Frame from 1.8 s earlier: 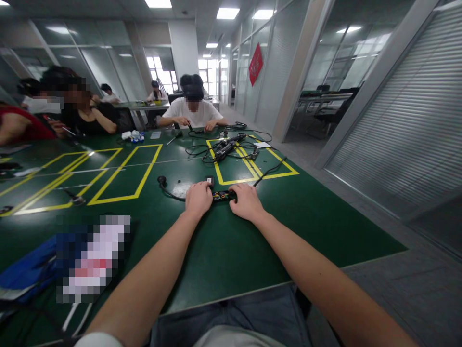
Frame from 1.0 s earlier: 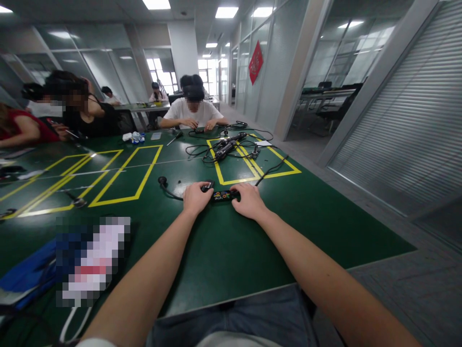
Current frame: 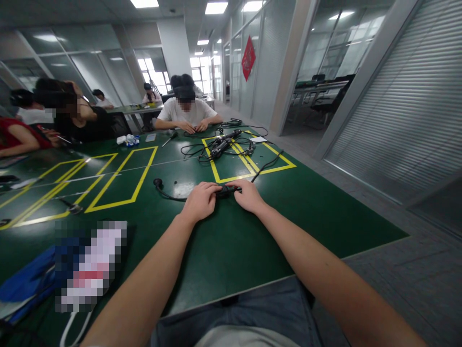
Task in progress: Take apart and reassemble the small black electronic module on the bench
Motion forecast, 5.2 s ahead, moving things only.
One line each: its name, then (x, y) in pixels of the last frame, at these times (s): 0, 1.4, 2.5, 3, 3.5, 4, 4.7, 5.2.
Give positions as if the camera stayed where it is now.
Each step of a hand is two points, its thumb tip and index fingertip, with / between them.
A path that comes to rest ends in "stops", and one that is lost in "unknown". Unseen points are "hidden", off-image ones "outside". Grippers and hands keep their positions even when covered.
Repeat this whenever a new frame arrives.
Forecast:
left hand: (214, 194)/(224, 189) (221, 198)/(218, 186) (219, 196)/(219, 191) (218, 195)/(219, 187) (214, 193)/(217, 186) (215, 192)/(218, 187) (216, 192)/(215, 187) (218, 194)/(210, 195)
right hand: (236, 192)/(223, 186) (226, 197)/(222, 186) (225, 195)/(222, 187) (223, 193)/(222, 186) (223, 193)/(221, 186) (223, 192)/(221, 186) (225, 194)/(223, 185) (227, 195)/(227, 186)

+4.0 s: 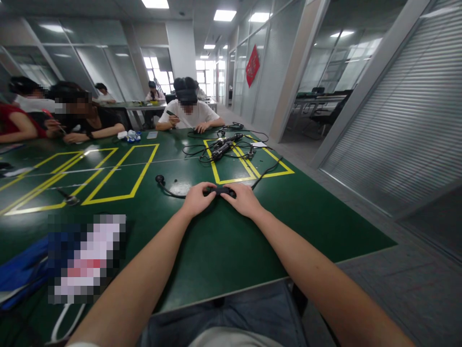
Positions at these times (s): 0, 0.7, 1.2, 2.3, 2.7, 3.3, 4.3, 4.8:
left hand: (214, 192)/(217, 188) (215, 193)/(214, 188) (217, 194)/(208, 195) stops
right hand: (222, 193)/(220, 187) (224, 195)/(222, 186) (225, 197)/(226, 188) (225, 197)/(229, 191) stops

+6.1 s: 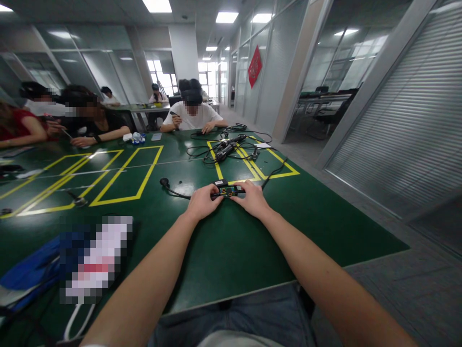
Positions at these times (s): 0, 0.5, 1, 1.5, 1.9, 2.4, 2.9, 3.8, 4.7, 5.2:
black module cover with white label: (221, 183) (221, 183) (221, 183) (221, 183) (221, 183) (221, 183) (221, 183) (221, 183) (209, 189) (230, 192)
left hand: (220, 197)/(218, 194) (214, 192)/(214, 189) (214, 194)/(216, 196) (214, 194)/(217, 196) (214, 194)/(220, 193) (214, 194)/(220, 195) (216, 196)/(221, 197) (217, 196)/(218, 199) (210, 190)/(210, 185) (225, 199)/(230, 190)
right hand: (231, 196)/(231, 186) (239, 190)/(235, 186) (239, 193)/(236, 194) (239, 193)/(236, 195) (239, 193)/(235, 194) (238, 194)/(235, 195) (238, 194)/(236, 196) (235, 194)/(235, 197) (235, 197)/(231, 194) (240, 199)/(233, 190)

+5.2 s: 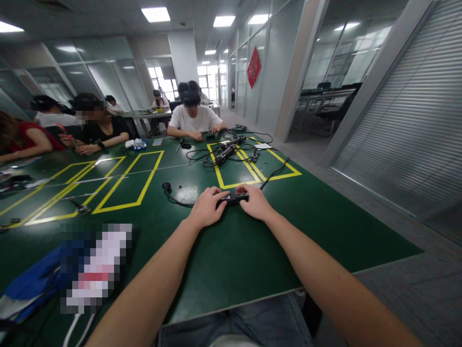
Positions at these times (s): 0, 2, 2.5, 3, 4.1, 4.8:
left hand: (226, 202)/(231, 193) (227, 204)/(231, 194) (227, 203)/(230, 193) (227, 205)/(230, 196) (222, 197)/(216, 197) (218, 191)/(214, 199)

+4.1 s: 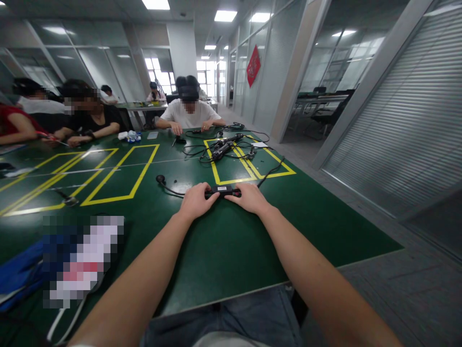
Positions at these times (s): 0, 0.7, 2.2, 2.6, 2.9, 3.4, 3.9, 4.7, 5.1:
black module cover with white label: (222, 189) (224, 186) (204, 179) stops
left hand: (217, 193)/(211, 193) (214, 187)/(209, 195) (209, 193)/(209, 194) (207, 192)/(209, 193) (207, 191)/(210, 191) (207, 190)/(213, 191) (212, 196)/(212, 199) (199, 187)/(205, 182) (199, 186)/(202, 184)
right hand: (225, 197)/(234, 196) (227, 197)/(233, 195) (233, 188)/(228, 188) (232, 189)/(228, 190) (232, 189)/(227, 189) (233, 191)/(228, 192) (232, 195)/(231, 196) (226, 204)/(225, 200) (231, 196)/(223, 193)

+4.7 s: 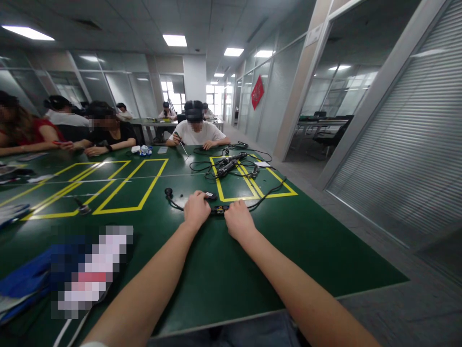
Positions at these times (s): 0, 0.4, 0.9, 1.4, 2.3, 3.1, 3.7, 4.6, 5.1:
black module cover with white label: (209, 196) (208, 198) (216, 198) (225, 205) (227, 206) (222, 205) (223, 204) (223, 194) (223, 194)
left hand: (204, 202)/(209, 197) (203, 201)/(206, 199) (214, 202)/(217, 193) (220, 209)/(228, 205) (220, 212)/(224, 205) (219, 210)/(209, 212) (217, 205)/(209, 212) (213, 206)/(208, 209) (213, 208)/(208, 211)
right hand: (228, 220)/(228, 217) (234, 213)/(226, 209) (236, 210)/(227, 203) (235, 210)/(227, 206) (231, 211)/(227, 204) (226, 210)/(233, 208) (226, 211)/(233, 207) (236, 207)/(230, 202) (235, 207)/(230, 204)

